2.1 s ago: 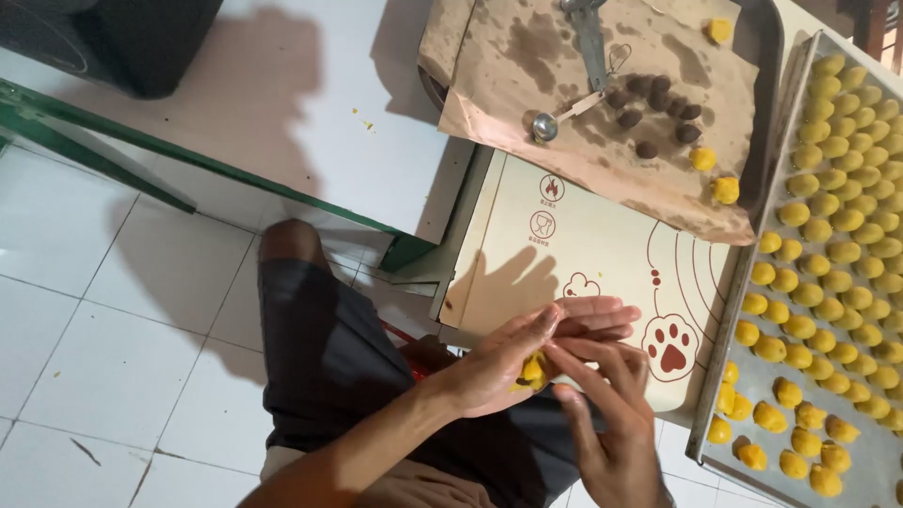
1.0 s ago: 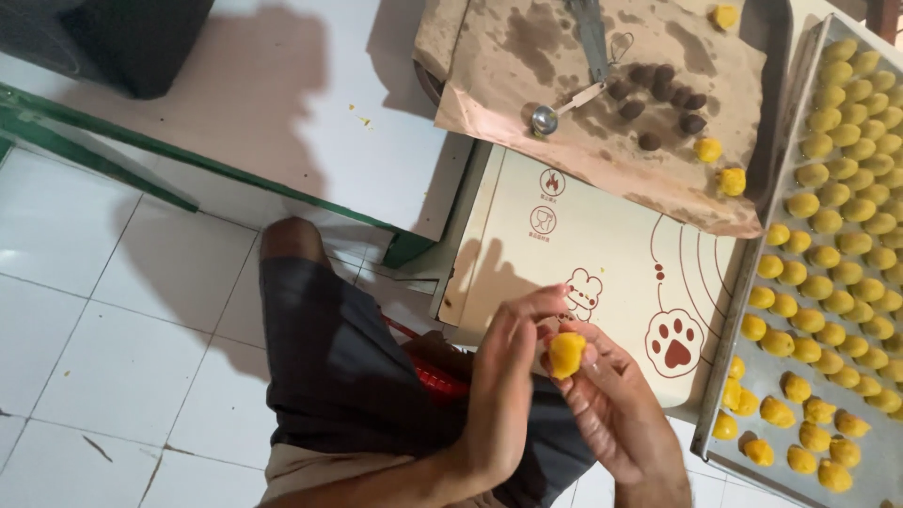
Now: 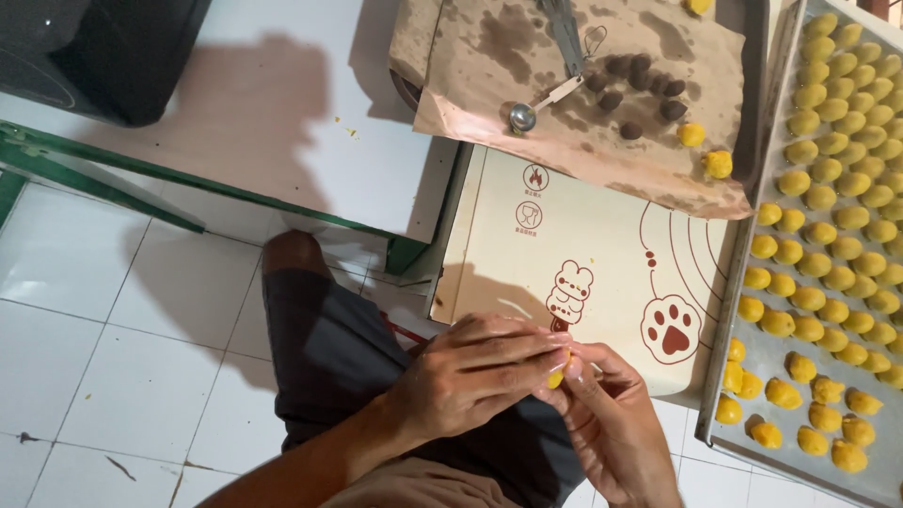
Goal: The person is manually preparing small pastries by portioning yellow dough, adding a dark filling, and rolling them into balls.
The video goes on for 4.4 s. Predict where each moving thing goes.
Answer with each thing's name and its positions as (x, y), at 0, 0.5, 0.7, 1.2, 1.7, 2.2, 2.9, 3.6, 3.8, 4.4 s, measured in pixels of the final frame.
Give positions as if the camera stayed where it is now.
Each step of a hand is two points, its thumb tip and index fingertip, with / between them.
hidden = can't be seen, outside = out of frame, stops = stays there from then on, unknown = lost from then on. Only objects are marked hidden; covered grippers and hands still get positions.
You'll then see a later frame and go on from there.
yellow filled dough ball: (556, 374) (556, 370) (560, 359) (572, 363) (567, 359) (580, 357) (586, 367) (579, 368) (586, 375) (593, 355)
left hand: (546, 389)/(565, 363) (559, 373)/(566, 358) (560, 383)/(569, 355) (553, 381)/(576, 353) (566, 386)/(589, 367) (575, 379)/(592, 350) (587, 387)/(607, 360) (594, 404)/(610, 360) (604, 406)/(616, 369) (605, 388)/(622, 362)
right hand: (575, 362)/(557, 353) (574, 365)/(564, 353) (576, 370)/(566, 352) (595, 370)/(564, 334) (583, 369)/(563, 339) (584, 369)/(592, 336) (607, 373)/(585, 341) (591, 378)/(558, 331) (598, 383)/(569, 345) (595, 364)/(576, 332)

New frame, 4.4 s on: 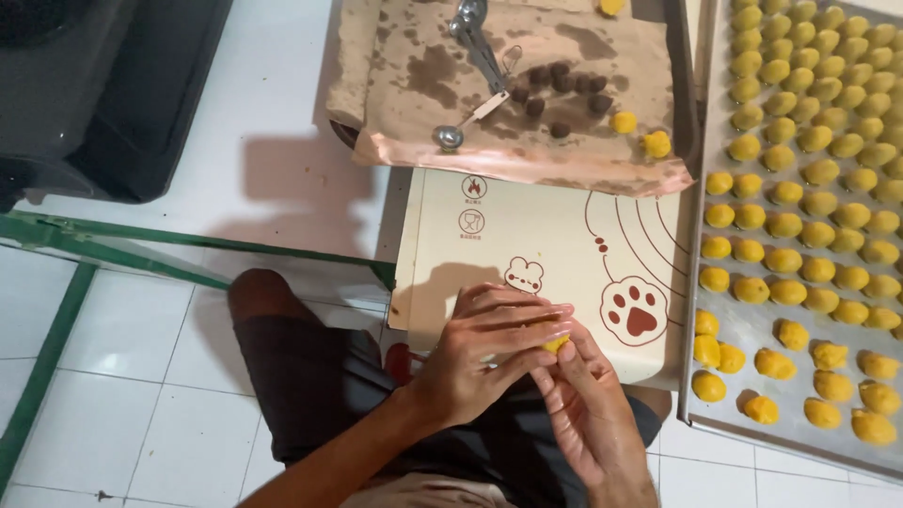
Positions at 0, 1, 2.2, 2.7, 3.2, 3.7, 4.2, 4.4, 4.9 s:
yellow filled dough ball: (555, 337) (550, 313) (548, 324) (548, 337) (546, 333) (547, 344) (543, 333) (545, 334) (546, 303)
left hand: (556, 364)/(566, 336) (540, 344)/(548, 324) (534, 348)/(540, 310) (532, 353)/(540, 332) (538, 356)/(549, 336) (533, 359)/(544, 328) (536, 351)/(558, 326) (539, 362)/(550, 323) (534, 331)/(546, 258)
right hand: (566, 347)/(548, 319) (567, 331)/(552, 306) (560, 343)/(560, 301) (567, 360)/(559, 328) (565, 357)/(565, 330) (570, 355)/(561, 324) (566, 341)/(538, 315) (555, 355)/(542, 321) (555, 313)/(546, 282)

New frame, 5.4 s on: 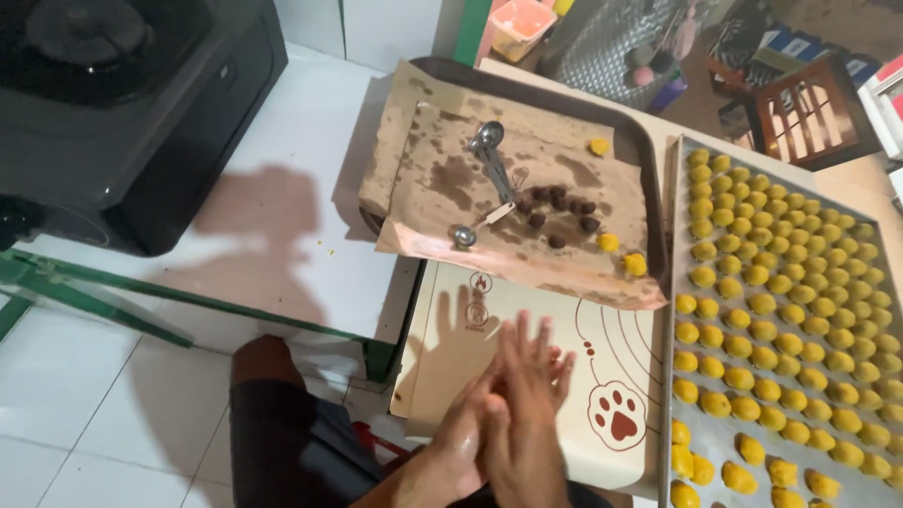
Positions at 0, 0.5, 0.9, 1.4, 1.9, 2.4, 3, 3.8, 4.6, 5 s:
yellow filled dough ball: (523, 407) (515, 404) (519, 414) (525, 426) (526, 436) (518, 436) (500, 430) (474, 425) (552, 412) (589, 415)
left hand: (498, 365)/(541, 343) (502, 356)/(562, 344) (507, 370)/(572, 366) (493, 365)/(553, 356) (522, 381)/(558, 351) (506, 361)/(547, 336) (483, 352)/(540, 329) (454, 323)/(537, 299) (518, 339)/(548, 318) (573, 429)/(598, 396)
right hand: (492, 391)/(505, 330) (536, 392)/(525, 320) (524, 378)/(552, 349) (541, 418)/(544, 336) (530, 401)/(545, 362) (572, 401)/(556, 343) (503, 488)/(501, 375) (472, 487)/(499, 377) (559, 417)/(533, 369) (619, 419)/(593, 402)

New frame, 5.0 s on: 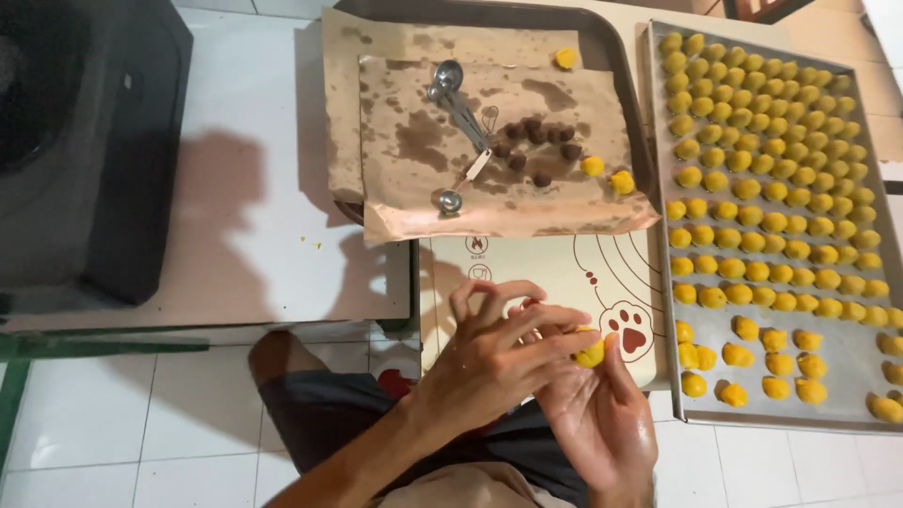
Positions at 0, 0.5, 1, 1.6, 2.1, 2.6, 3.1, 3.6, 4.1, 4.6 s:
yellow filled dough ball: (588, 349) (608, 356) (602, 358) (594, 333) (589, 340) (589, 350) (566, 325) (567, 328) (556, 337) (549, 338)
left hand: (576, 367)/(595, 338) (605, 364)/(612, 347) (604, 361)/(607, 342) (596, 350)/(599, 325) (578, 341)/(578, 310) (579, 347)/(586, 329) (565, 342)/(580, 313) (555, 338)/(572, 331) (552, 349)/(564, 335) (543, 346)/(560, 327)
right hand: (615, 340)/(589, 333) (630, 346)/(594, 337) (624, 347)/(575, 327) (613, 327)/(558, 297) (615, 334)/(564, 303) (612, 343)/(552, 312) (586, 316)/(565, 304) (585, 314)/(556, 311) (582, 317)/(548, 313) (569, 318)/(522, 298)

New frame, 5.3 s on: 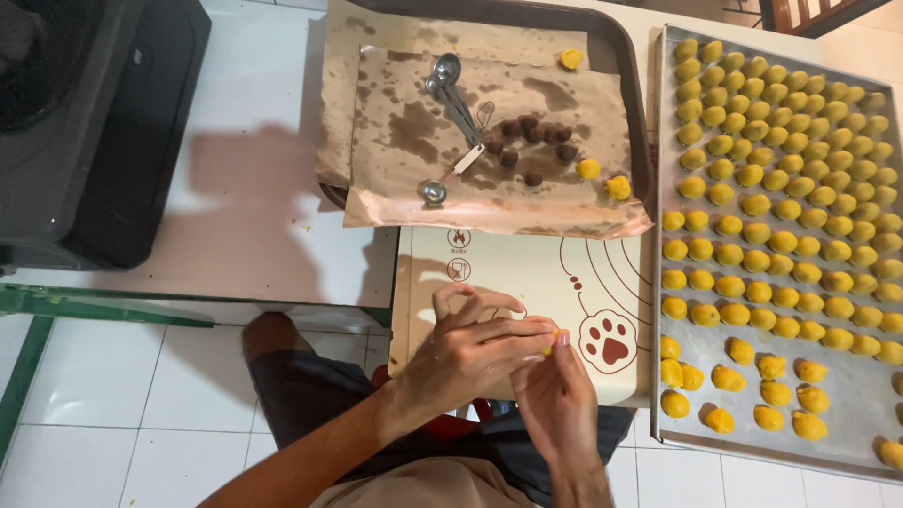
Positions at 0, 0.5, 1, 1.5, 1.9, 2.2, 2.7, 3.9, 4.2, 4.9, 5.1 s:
yellow filled dough ball: (546, 347) (548, 353) (545, 351) (545, 356) (546, 359) (543, 363) (543, 358) (535, 354) (525, 306) (524, 295) (522, 297)
left hand: (535, 354)/(550, 345) (531, 363)/(544, 353) (538, 364)/(536, 349) (545, 376)/(534, 342) (549, 375)/(543, 352) (546, 373)/(544, 341) (539, 375)/(543, 329) (527, 363)/(546, 336) (519, 325)/(529, 297) (480, 336)/(489, 313) (470, 331)/(477, 307)
right hand: (563, 335)/(531, 321) (558, 344)/(520, 314) (557, 342)/(512, 309) (565, 347)/(522, 316) (565, 338)/(522, 306) (558, 343)/(522, 301) (585, 321)/(531, 296) (569, 324)/(520, 346) (572, 308)/(527, 299) (515, 318)/(523, 283) (513, 317)/(524, 288)

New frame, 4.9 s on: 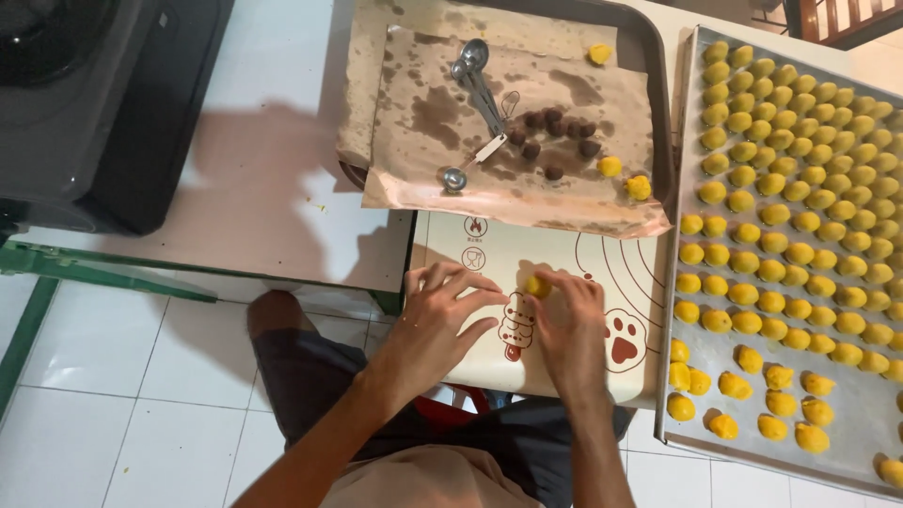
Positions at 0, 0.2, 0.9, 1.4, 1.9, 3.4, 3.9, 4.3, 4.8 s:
yellow filled dough ball: (538, 286) (536, 288) (513, 325) (509, 315) (506, 328) hidden (512, 341) (500, 343) (483, 346)
left hand: (493, 324)/(504, 301) (483, 318)/(492, 295) (496, 346)/(508, 309) (472, 342)/(489, 305) (498, 349)/(508, 313) (517, 351)/(526, 314) (507, 354)/(524, 330) (472, 257)/(540, 246) (465, 254)/(529, 232)
right hand: (527, 309)/(538, 274) (525, 307)/(539, 279) (520, 326)/(512, 314) (497, 334)/(517, 303) (496, 349)/(501, 315) (521, 317)/(492, 330) (522, 324)/(490, 327) (487, 347)/(485, 285) (478, 380)/(485, 295)

